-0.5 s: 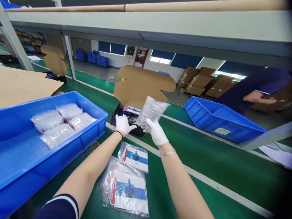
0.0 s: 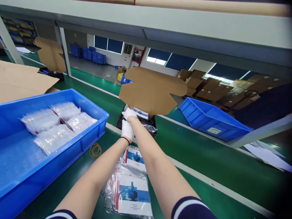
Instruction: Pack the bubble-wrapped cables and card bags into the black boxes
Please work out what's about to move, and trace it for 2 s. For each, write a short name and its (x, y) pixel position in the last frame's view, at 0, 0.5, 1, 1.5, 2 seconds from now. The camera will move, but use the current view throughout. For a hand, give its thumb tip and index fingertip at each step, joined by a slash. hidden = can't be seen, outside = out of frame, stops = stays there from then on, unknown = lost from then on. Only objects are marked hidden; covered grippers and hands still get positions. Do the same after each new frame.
card bag with blue and red print: (136, 158) (136, 158) (140, 157) (170, 146) (165, 147)
right hand: (122, 112)/(125, 110) (131, 119)/(134, 120) (149, 157)/(151, 157) (221, 216)/(216, 197) outside

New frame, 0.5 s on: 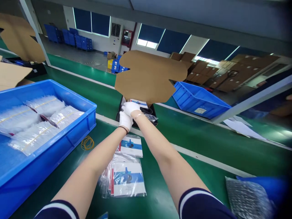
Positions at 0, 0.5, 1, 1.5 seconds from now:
card bag with blue and red print: (131, 145) (134, 142) (162, 130) (156, 131)
bubble-wrapped cable: hidden (248, 203) (248, 203) (237, 188)
left hand: (131, 116)/(131, 111) (139, 117)/(138, 110) (150, 130)/(152, 126) (152, 129)/(149, 125)
right hand: (123, 106)/(126, 107) (142, 141)/(144, 141) (203, 181)/(200, 166) (260, 195)/(242, 184)

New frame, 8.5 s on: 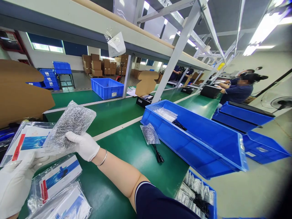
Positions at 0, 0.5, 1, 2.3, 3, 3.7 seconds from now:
card bag with blue and red print: hidden (32, 143) (74, 113) stops
bubble-wrapped cable: (69, 128) (108, 106) (103, 106) hidden hidden hidden
right hand: (64, 134)/(62, 128) (106, 105)/(99, 105) (103, 106)/(93, 109) unknown

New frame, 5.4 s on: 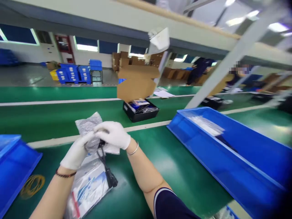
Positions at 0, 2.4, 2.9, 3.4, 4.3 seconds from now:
card bag with blue and red print: hidden hidden hidden (94, 141) (91, 121)
bubble-wrapped cable: (92, 134) (99, 149) (89, 139) (86, 131) (112, 113)
right hand: (98, 134)/(96, 131) (103, 121)/(105, 122) (96, 149)/(95, 120) (93, 140)/(89, 127) (107, 120)/(103, 116)

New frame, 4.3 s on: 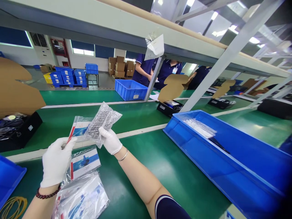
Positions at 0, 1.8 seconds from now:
card bag with blue and red print: (82, 130) (47, 115)

